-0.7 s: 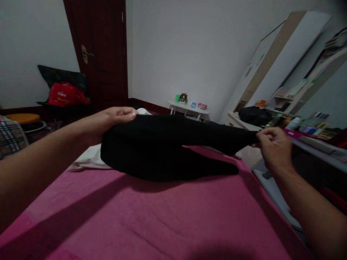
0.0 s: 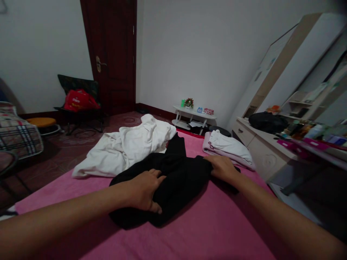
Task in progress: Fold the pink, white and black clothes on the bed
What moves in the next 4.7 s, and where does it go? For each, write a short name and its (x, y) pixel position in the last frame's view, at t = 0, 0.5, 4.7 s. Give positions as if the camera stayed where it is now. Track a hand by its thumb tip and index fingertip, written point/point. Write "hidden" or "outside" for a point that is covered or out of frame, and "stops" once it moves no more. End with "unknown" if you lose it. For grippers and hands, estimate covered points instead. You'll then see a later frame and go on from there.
black garment: (171, 181) (165, 175) (129, 138)
white T-shirt: (229, 147) (229, 147) (154, 180)
left hand: (158, 215)/(167, 180) (156, 212)/(164, 176) (135, 152)/(141, 148)
right hand: (210, 167)/(202, 162) (185, 161)/(172, 150) (187, 170)/(183, 168)

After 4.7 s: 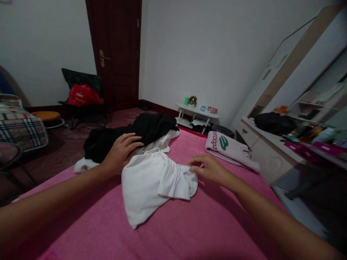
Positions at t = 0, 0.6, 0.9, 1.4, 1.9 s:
white T-shirt: (156, 181) (176, 174) (191, 167) (177, 171) (180, 172)
right hand: (190, 171)/(186, 169) (205, 172)/(208, 166) (236, 156)/(244, 158) (234, 184)/(230, 187) (199, 187)/(200, 186)

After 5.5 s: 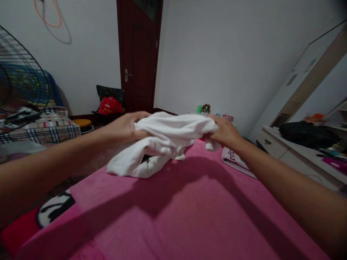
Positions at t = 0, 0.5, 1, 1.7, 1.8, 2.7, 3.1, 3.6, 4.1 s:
white T-shirt: (171, 130) (164, 131) (163, 135) stops
pale pink sweatshirt: (237, 161) (237, 161) (237, 161) (237, 161) (237, 161) (203, 188) (189, 200) (194, 206) (192, 206)
left hand: (150, 135)/(153, 121) (151, 145)/(160, 137) (176, 137)/(173, 131) (177, 142)/(174, 134) unknown
right hand: (207, 136)/(207, 121) (221, 164)/(222, 156) (246, 171)/(247, 170) (273, 184)/(279, 182) (271, 182)/(275, 176) unknown

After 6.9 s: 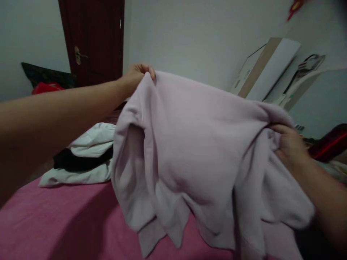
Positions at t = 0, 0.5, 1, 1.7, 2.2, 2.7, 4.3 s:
pale pink sweatshirt: (201, 155) (187, 178) (192, 174) (188, 177) (180, 184) (179, 211) (183, 184)
right hand: (267, 128)/(269, 125) (203, 201)/(194, 188) (181, 221)/(173, 194) (165, 219)/(162, 217) (221, 199)/(216, 186) (259, 255)/(243, 234) (202, 161)/(212, 154)

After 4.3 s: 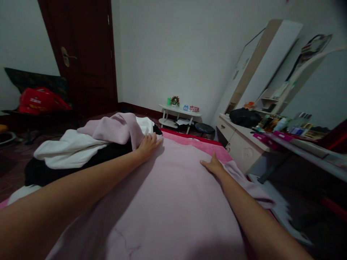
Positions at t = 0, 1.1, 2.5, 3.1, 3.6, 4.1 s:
left hand: (156, 146)/(163, 141) (150, 160)/(160, 159) unknown
right hand: (202, 160)/(213, 152) (209, 177)/(206, 169) (255, 227)/(252, 231) (195, 159)/(197, 154) (187, 147)/(190, 143) (190, 156)/(195, 152)

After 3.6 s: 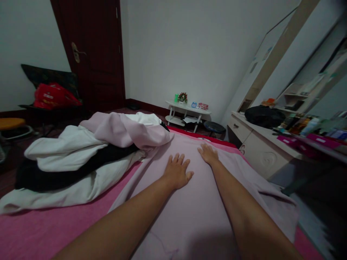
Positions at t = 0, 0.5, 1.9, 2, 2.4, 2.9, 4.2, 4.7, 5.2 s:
pale pink sweatshirt: (195, 199) (195, 199) (200, 229) (201, 238) (197, 236) (195, 234) (206, 211) (207, 210) (208, 201)
right hand: (198, 149)/(200, 145) (201, 160)/(207, 155) unknown

